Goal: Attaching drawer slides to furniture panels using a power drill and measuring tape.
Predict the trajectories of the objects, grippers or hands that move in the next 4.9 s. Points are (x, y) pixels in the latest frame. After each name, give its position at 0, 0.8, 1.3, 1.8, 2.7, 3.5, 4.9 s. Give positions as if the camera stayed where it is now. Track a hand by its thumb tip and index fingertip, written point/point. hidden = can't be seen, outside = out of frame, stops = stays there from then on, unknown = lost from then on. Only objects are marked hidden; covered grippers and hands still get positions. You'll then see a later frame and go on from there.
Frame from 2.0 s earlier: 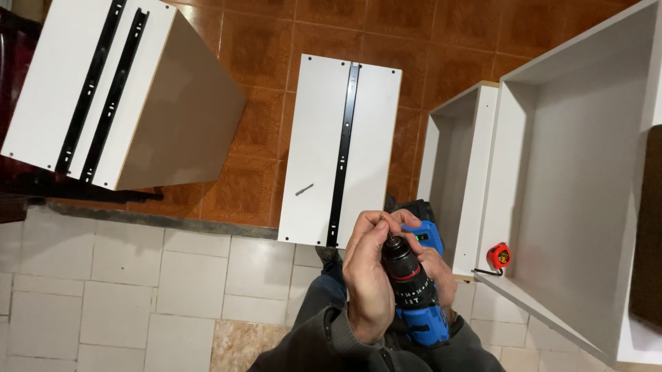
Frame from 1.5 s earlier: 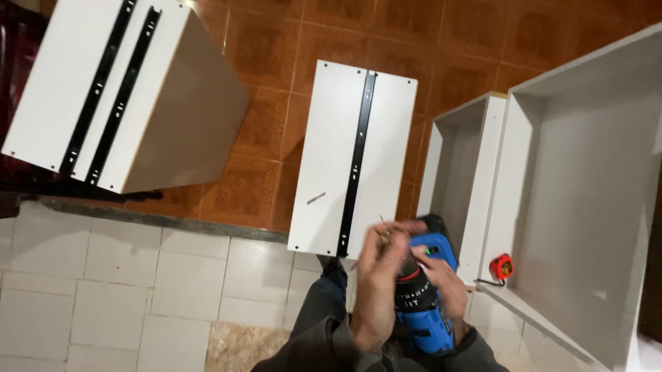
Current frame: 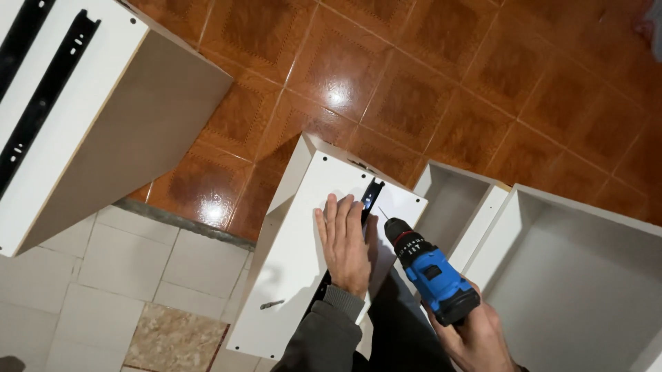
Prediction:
blue and black cordless drill: (430, 271) (424, 255) (421, 253) (418, 262) (416, 262) (417, 261) (430, 235)
thin drill bit: (383, 213) (380, 204) (375, 205) (378, 207) (378, 206) (378, 206) (377, 201)
left hand: (365, 221)/(359, 204) (368, 214)/(360, 200) (370, 217)/(361, 203) (370, 207)/(362, 205) (370, 207)/(362, 203) (369, 208)/(362, 203) (363, 210)/(359, 199)
right hand: (432, 308)/(447, 281) (436, 291)/(445, 254) (434, 285)/(440, 246) (432, 294)/(439, 253) (432, 296)/(436, 252) (434, 295)/(439, 249) (435, 277)/(447, 264)

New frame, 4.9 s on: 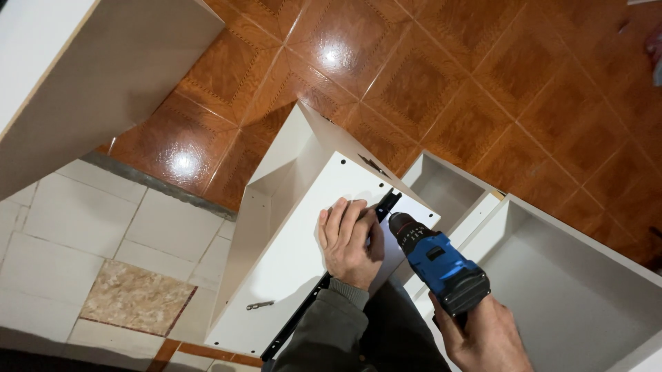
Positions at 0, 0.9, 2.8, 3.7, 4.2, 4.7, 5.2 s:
blue and black cordless drill: (438, 258) (436, 256) outside (340, 370) outside (345, 360) (356, 347)
thin drill bit: (386, 212) hidden (337, 303) (325, 291) (323, 295) (327, 293) (327, 290)
left hand: (374, 224)/(372, 213) (374, 222)/(373, 213) (323, 324)/(309, 306) (328, 301)/(324, 296) (327, 297)/(323, 294) (320, 299)/(315, 290) (315, 298)/(315, 285)
right hand: (438, 305)/(450, 291) (435, 299)/(448, 286) outside outside/(365, 358) outside/(362, 358) outside/(369, 356) outside/(375, 351)

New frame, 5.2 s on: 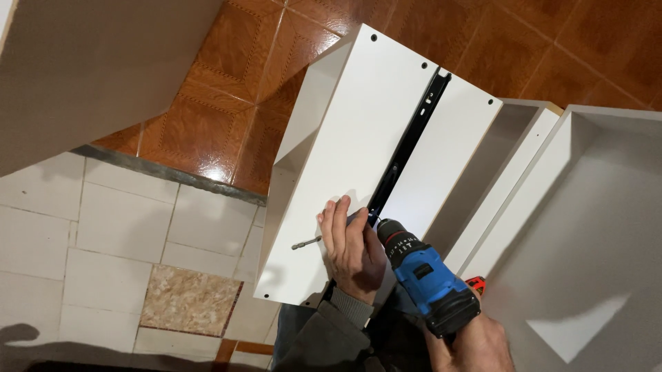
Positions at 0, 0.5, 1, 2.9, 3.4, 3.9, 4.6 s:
blue and black cordless drill: (423, 274) (422, 274) (422, 272) hidden hidden outside outside
thin drill bit: (378, 217) (377, 219) (377, 218) hidden hidden (392, 308) (379, 273)

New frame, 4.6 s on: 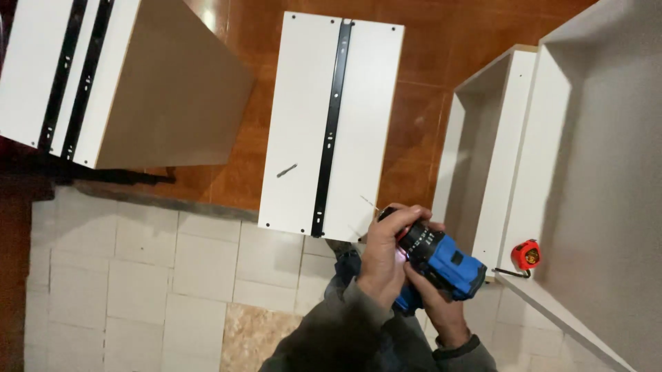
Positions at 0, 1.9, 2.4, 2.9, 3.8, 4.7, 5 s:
blue and black cordless drill: (434, 258) hidden hidden (428, 271) (421, 301) (429, 321) (434, 328)
thin drill bit: (369, 203) (360, 180) (359, 177) (352, 183) stops
metal screwdriver bit: (287, 170) (287, 170) (287, 170) (291, 165) (387, 231) (397, 259) (411, 269)
left hand: (413, 209)/(415, 216) (355, 191)/(356, 190) (350, 183)/(339, 176) (296, 168)/(291, 164) (364, 206)/(384, 218) (374, 231)/(393, 245) (397, 246)/(415, 258)

